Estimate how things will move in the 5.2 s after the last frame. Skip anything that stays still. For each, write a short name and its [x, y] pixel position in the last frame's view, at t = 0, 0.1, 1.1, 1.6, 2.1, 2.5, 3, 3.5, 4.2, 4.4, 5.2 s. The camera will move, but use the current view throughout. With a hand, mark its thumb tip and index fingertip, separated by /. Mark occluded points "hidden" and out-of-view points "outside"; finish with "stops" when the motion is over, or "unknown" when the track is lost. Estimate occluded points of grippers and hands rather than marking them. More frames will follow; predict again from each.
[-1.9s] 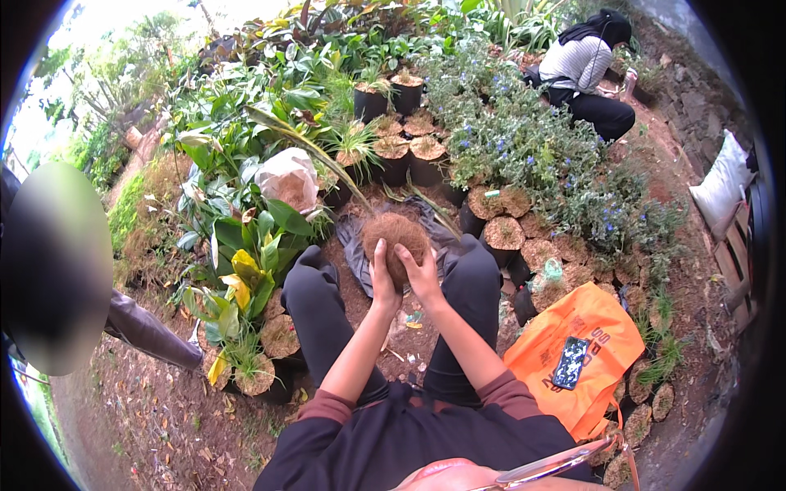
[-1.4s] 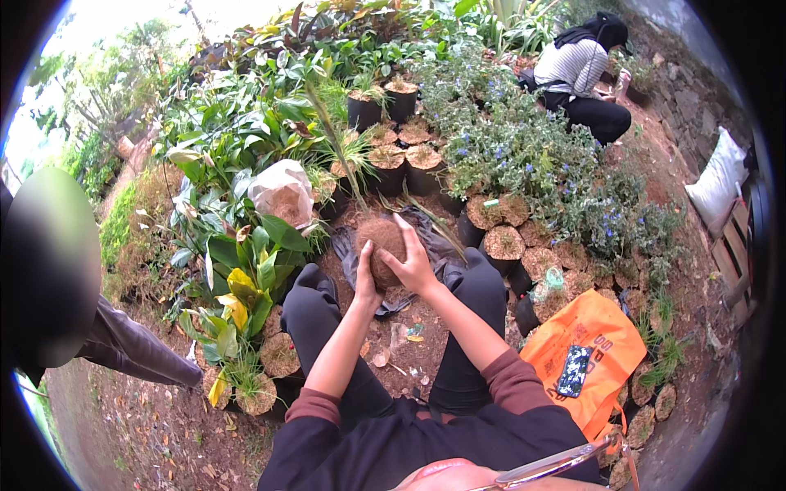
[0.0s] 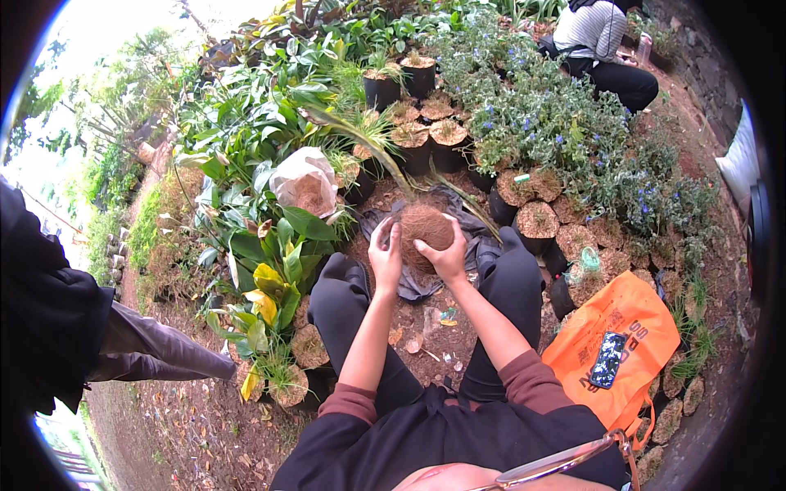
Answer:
coconut-fiber ball with snake plant leaf: [424, 234] [423, 237] [423, 242] [424, 251] [426, 247] [420, 259] [423, 252] [429, 258] [439, 257] [436, 257] [412, 241]
left hand: [396, 225]/[388, 219] [400, 228]/[395, 222] [399, 242]/[411, 230] [401, 240]/[413, 231] [399, 236]/[410, 228] [410, 238]/[418, 232] [390, 240]/[408, 231] [421, 241]/[408, 214] [432, 241]/[435, 234] [430, 240]/[433, 233] [400, 231]/[406, 221]
right hand: [417, 242]/[435, 217] [416, 244]/[434, 218] [414, 252]/[430, 225] [414, 225]/[437, 186] [426, 215]/[425, 218] [410, 240]/[414, 211] [420, 252]/[425, 227] [421, 257]/[431, 235] [438, 254]/[443, 236] [442, 238]/[448, 226] [432, 265]/[433, 260]

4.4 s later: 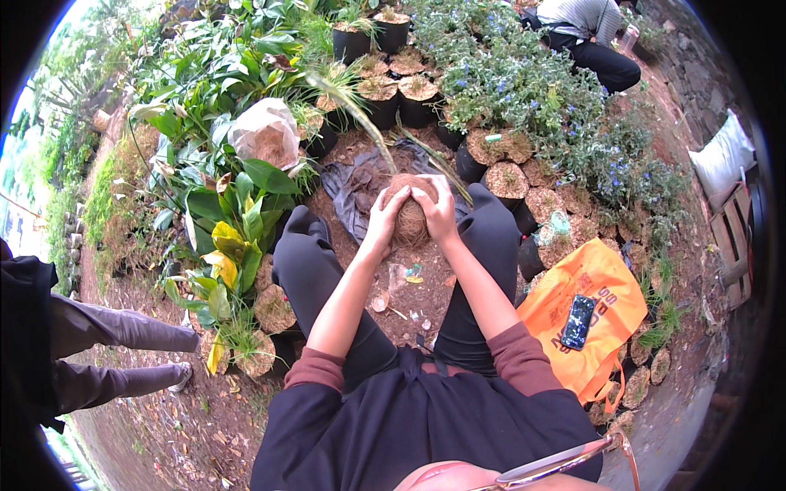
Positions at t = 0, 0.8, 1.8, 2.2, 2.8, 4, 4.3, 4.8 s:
coconut-fiber ball with snake plant leaf: [409, 209] [383, 192] [383, 195] [388, 193] [386, 194] [381, 202] [386, 197] [404, 182]
left hand: [404, 191]/[405, 184] [371, 181]/[377, 172] [351, 177]/[380, 171] [364, 188]/[382, 177] [355, 179]/[383, 172] [375, 188]/[383, 182] [361, 190]/[366, 181] [370, 205]/[383, 200]
right hand: [416, 189]/[422, 177] [406, 217]/[408, 211] [416, 206]/[425, 190] [371, 221]/[368, 190] [400, 213]/[404, 187] [377, 208]/[391, 168] [382, 207]/[394, 178] [402, 187]/[418, 165]

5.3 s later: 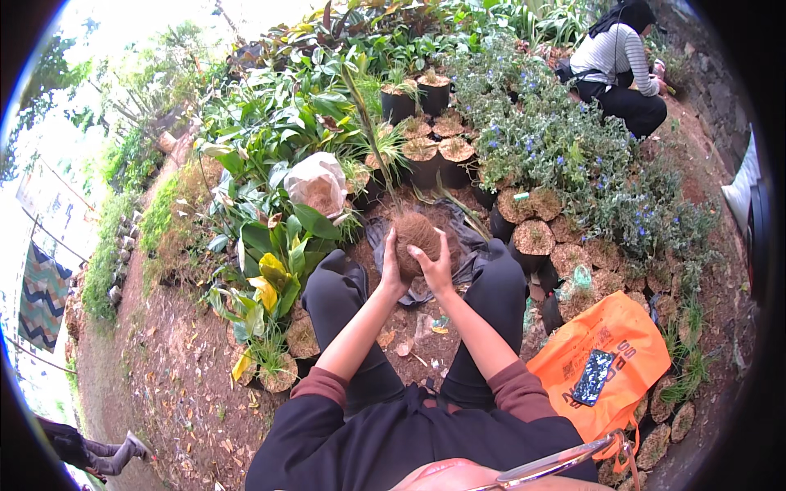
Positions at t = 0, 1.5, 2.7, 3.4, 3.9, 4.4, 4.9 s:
coconut-fiber ball with snake plant leaf: [414, 242] [414, 254] [418, 262] [413, 266] [400, 253] [408, 258] [410, 255]
left hand: [391, 231]/[411, 227] [407, 248]/[396, 228] [406, 243]/[420, 240] [401, 246]/[418, 245] [378, 237]/[403, 233] [391, 241]/[409, 237] [399, 243]/[413, 240]
right hand: [410, 249]/[427, 229] [409, 257]/[425, 238] [406, 255]/[419, 223] [421, 243]/[419, 237] [412, 270]/[415, 265] [403, 261]/[404, 239] [407, 256]/[426, 233]

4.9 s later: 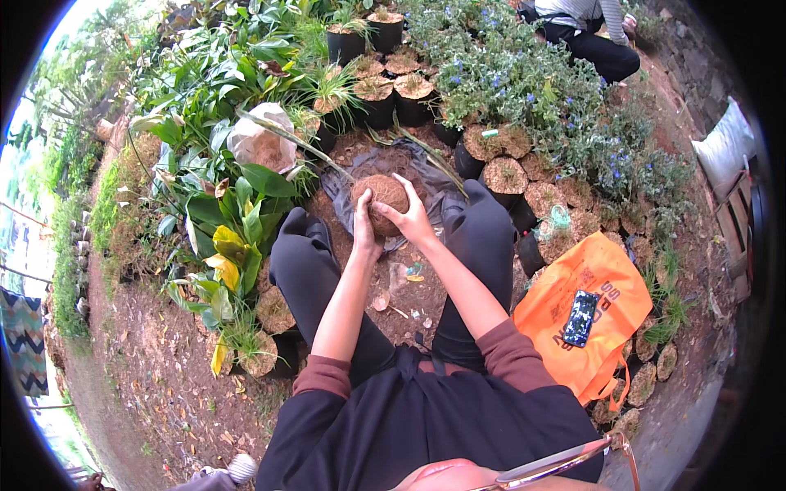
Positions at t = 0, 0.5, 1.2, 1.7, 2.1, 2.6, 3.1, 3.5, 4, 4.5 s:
coconut-fiber ball with snake plant leaf: [379, 204] [388, 202] [383, 200] [389, 203] [389, 198] [400, 185] [388, 199] [384, 209] [379, 214] [407, 185]
left hand: [366, 192]/[380, 186] [371, 197]/[378, 188] [364, 193]/[380, 185] [370, 198]/[382, 190] [367, 192]/[366, 186] [396, 181]/[382, 156] [367, 191]/[390, 186] [364, 199]/[380, 195] [360, 202]/[377, 196] [334, 204]/[344, 203]
right hand: [378, 206]/[395, 177] [391, 195]/[394, 185] [390, 201]/[418, 166] [384, 210]/[399, 180] [394, 199]/[400, 182] [392, 195]/[411, 175] [382, 211]/[402, 179] [390, 211]/[422, 174] [375, 213]/[369, 193] [400, 184]/[408, 167]

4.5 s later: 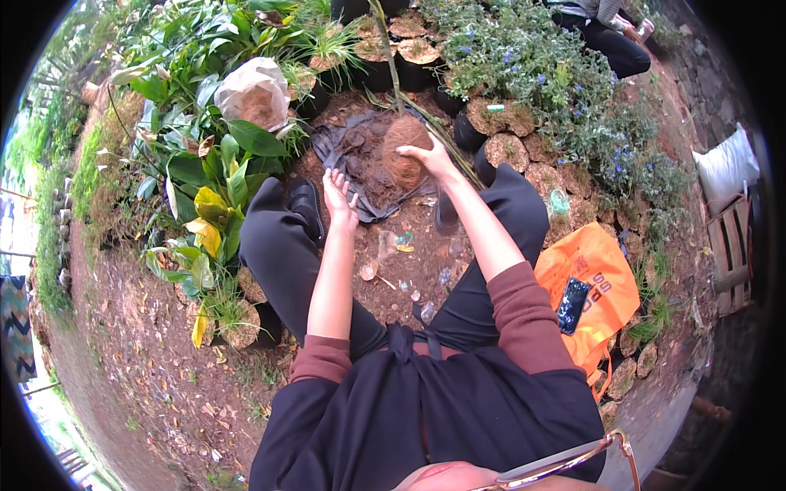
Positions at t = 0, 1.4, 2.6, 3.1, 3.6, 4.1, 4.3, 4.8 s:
coconut-fiber ball with snake plant leaf: [407, 152] [386, 211] [391, 169] stops
left hand: [327, 167]/[336, 167] [378, 203]/[364, 197] [346, 176]/[339, 172] [514, 134]/[505, 122] [498, 191]/[496, 179] [494, 189]/[489, 177] stops
right hand: [400, 150]/[409, 133] [381, 223]/[397, 194] [405, 199]/[403, 193] [517, 241]/[514, 242] [462, 242]/[461, 246] [468, 236]/[476, 228] [467, 245]/[475, 239] [507, 244]/[508, 251]

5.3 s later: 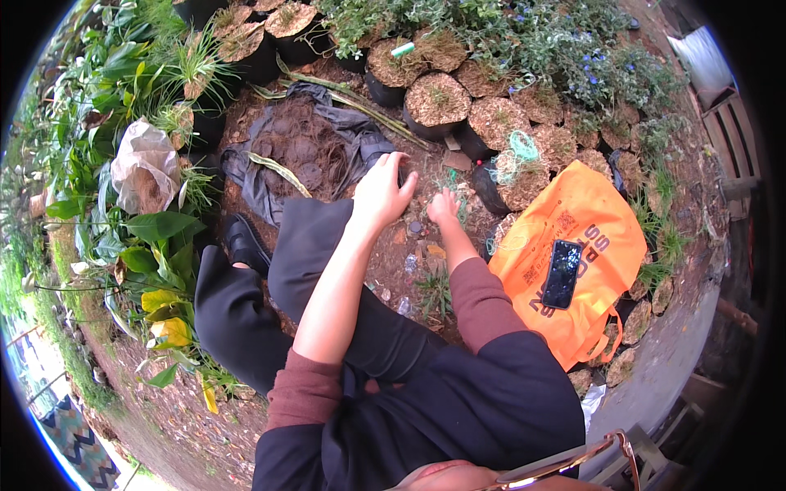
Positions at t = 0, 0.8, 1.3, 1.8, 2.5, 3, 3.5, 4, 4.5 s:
thin green string: [451, 184] [504, 184] [540, 182] [522, 162] [478, 156] [479, 195] [433, 250] [464, 183] [472, 187]
left hand: [415, 174]/[404, 158] [435, 187]/[429, 169] [538, 199]/[533, 177] [535, 183]/[531, 165] [442, 158]/[438, 144] [461, 180]/[452, 172] [413, 203]/[400, 196] [463, 194]/[464, 178] [452, 193]/[449, 114]
right hand: [430, 207]/[436, 200] [524, 194]/[516, 185] [574, 205]/[569, 186] [538, 207]/[536, 187] [570, 178]/[566, 173] [712, 158]/[710, 151] unknown

